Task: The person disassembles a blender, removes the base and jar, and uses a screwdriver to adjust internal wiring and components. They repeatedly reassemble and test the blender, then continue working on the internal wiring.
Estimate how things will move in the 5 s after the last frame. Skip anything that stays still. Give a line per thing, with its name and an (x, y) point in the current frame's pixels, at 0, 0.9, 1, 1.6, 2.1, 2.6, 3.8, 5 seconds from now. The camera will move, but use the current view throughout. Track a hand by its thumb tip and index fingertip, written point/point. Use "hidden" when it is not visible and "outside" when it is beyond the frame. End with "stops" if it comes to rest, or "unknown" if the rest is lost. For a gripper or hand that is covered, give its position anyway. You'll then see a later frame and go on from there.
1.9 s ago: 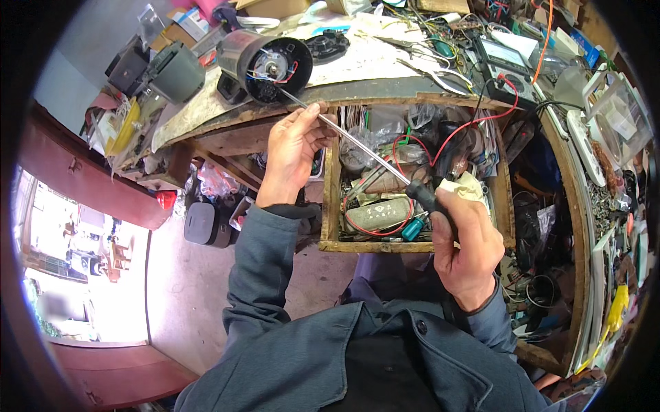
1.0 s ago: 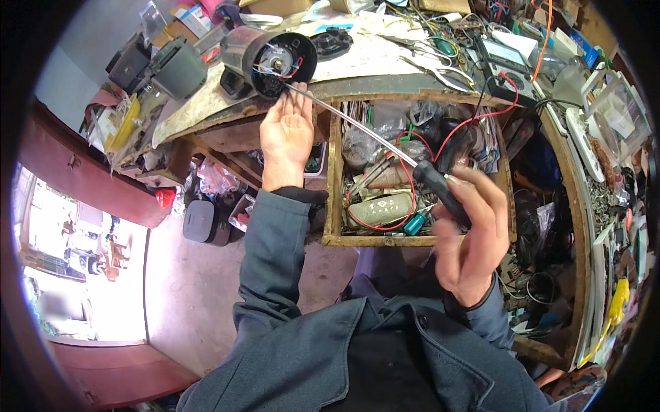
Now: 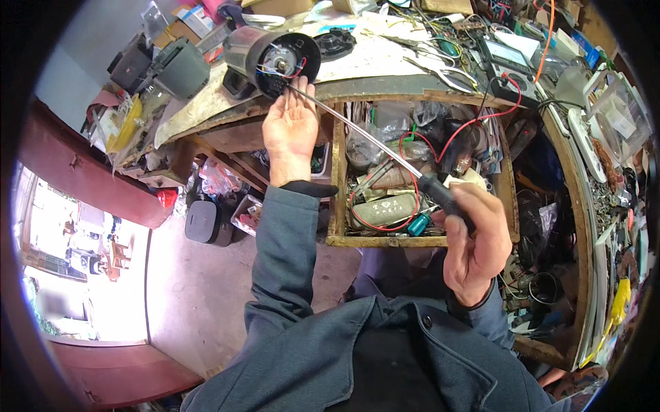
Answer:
long screwdriver with black and yellow handle: (384, 147) (412, 152) (417, 153) (466, 136) (448, 136) (385, 158) (381, 152) (379, 160)
left hand: (279, 98)/(290, 81) (289, 84)/(294, 80) (286, 86)/(292, 80) (337, 62)/(341, 62) (334, 54)/(331, 54) (300, 101)/(303, 103) (300, 96)/(307, 93) (302, 100)/(310, 102)
right hand: (442, 217)/(453, 194) (470, 229)/(473, 229) (475, 229)/(478, 229) (510, 223)/(517, 226) (497, 221)/(501, 220) (437, 221)/(435, 215) (443, 213)/(438, 171) (435, 231)/(441, 206)

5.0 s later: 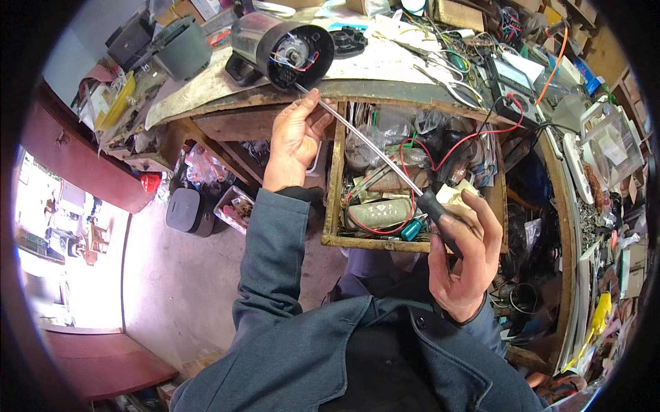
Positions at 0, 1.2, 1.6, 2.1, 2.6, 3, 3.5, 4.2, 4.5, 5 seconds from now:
long screwdriver with black and yellow handle: (390, 163) (390, 160) (385, 168) (389, 175) (410, 189) (429, 192) (438, 201) stops
clear blender jar with black base and handle: (274, 50) (274, 50) (274, 50) (274, 50) (274, 50) (274, 50) (274, 50) (282, 48) (286, 48) (290, 55)
left hand: (309, 94)/(316, 97) (305, 85)/(304, 75) (302, 84)/(306, 75) (289, 86)/(301, 72) (291, 86)/(299, 72) (296, 84)/(305, 78) (356, 67)/(343, 58) (289, 90)/(283, 65) (296, 81)/(285, 62) (313, 48)/(289, 44)
right hand: (437, 237)/(448, 213) (381, 168)/(379, 166) (377, 171)/(387, 170) (386, 182)/(395, 183) (414, 202)/(423, 199) (434, 207)/(440, 206) (440, 217)/(447, 212) stops

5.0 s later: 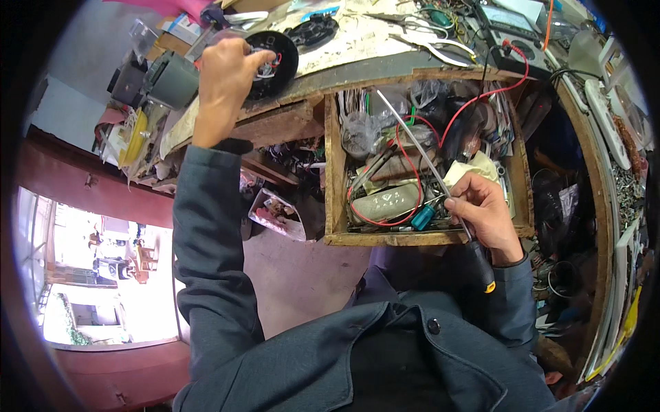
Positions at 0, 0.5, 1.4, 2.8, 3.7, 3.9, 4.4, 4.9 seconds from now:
clear blender jar with black base and handle: (258, 64) (260, 65) (251, 63) (232, 53) (226, 59) (228, 59) (236, 59) (247, 64)
left hand: (272, 52)/(250, 56) (254, 56)/(252, 46) (259, 101)/(251, 83) (204, 64)/(213, 65) (198, 70)/(207, 73) (201, 71)/(210, 73) (209, 73)/(216, 72) (228, 80)/(231, 70)

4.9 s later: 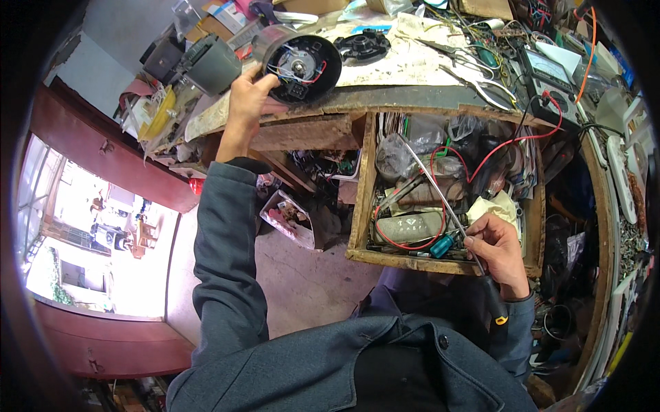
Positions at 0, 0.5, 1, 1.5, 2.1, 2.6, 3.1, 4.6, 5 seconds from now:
clear blender jar with black base and handle: (296, 65) (298, 67) (298, 65) (298, 66) (297, 64) (296, 65) (303, 64) (335, 35) (351, 43)
left hand: (277, 77)/(279, 68) (279, 83)/(277, 67) (303, 82)/(259, 64) (303, 88)/(269, 65) (307, 88)/(271, 70) (312, 86)/(271, 72) (268, 86)/(260, 89) (292, 30)/(284, 29) (319, 33)/(303, 40)

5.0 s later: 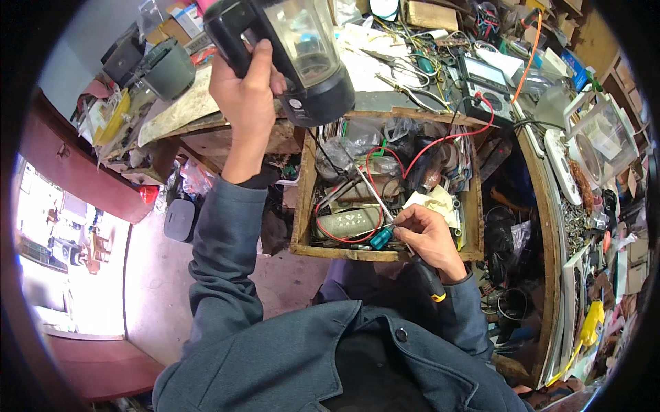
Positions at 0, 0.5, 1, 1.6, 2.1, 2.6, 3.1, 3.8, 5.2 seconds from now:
long screwdriver with black and yellow handle: (399, 229) (401, 230) (394, 216) stops
clear blender jar with black base and handle: (297, 54) (284, 47) (275, 37) (269, 39) (261, 46) (270, 52) (299, 60) (294, 80) (293, 69)
round black blender lid: (235, 8) outside outside outside outside outside outside (257, 26) (271, 5)
thin black saw blade: (325, 154) (325, 154) (314, 144) (364, 82) (389, 67) (384, 69) stops
left hand: (270, 44)/(256, 50) (257, 38)/(249, 42) (239, 20)/(232, 28) (229, 29)/(223, 34) (225, 40)/(217, 43) (233, 55)/(227, 58) (276, 80)/(264, 80) (264, 115)/(263, 132) (266, 93)/(261, 104)
right hand: (396, 231)/(396, 225) (366, 197)/(362, 183) (343, 186)/(336, 180) (367, 142)/(361, 132) (405, 75)/(402, 62) (403, 179)/(398, 172) (408, 187)/(404, 181) (406, 198)/(403, 193) (404, 207)/(402, 202)

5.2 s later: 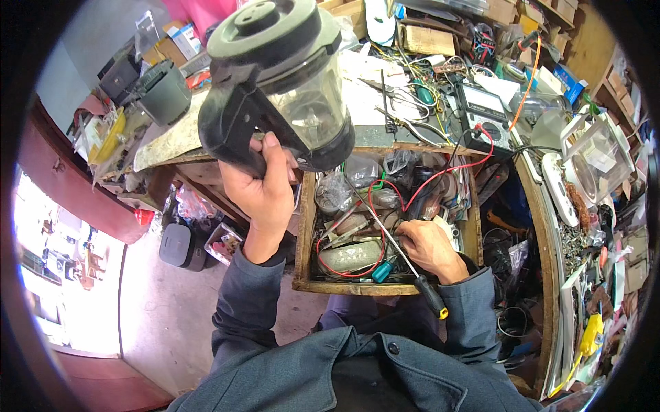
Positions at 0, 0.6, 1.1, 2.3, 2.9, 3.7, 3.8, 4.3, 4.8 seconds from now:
clear blender jar with black base and handle: (294, 108) (301, 103) (302, 96) (290, 117) (300, 122) (297, 121) (293, 100) (292, 124) (316, 149)
round black blender lid: (270, 36) (278, 29) (279, 19) (253, 36) (258, 39) (248, 34) outside (410, 73) (420, 81)
left hand: (266, 134)/(262, 145) (278, 129)/(265, 134) (284, 110)/(268, 116) (223, 111)/(260, 126) (279, 109)/(271, 104) (282, 113)/(278, 112) (278, 120)/(274, 120) (289, 181)/(278, 188) (311, 222)/(281, 207)
right hand: (404, 238)/(401, 233) (405, 237)/(401, 232) (406, 236)/(402, 230) (252, 84)/(234, 22) (227, 80)/(244, 17) (228, 70)/outside outside (388, 69)/(411, 48) (401, 83)/(413, 61)

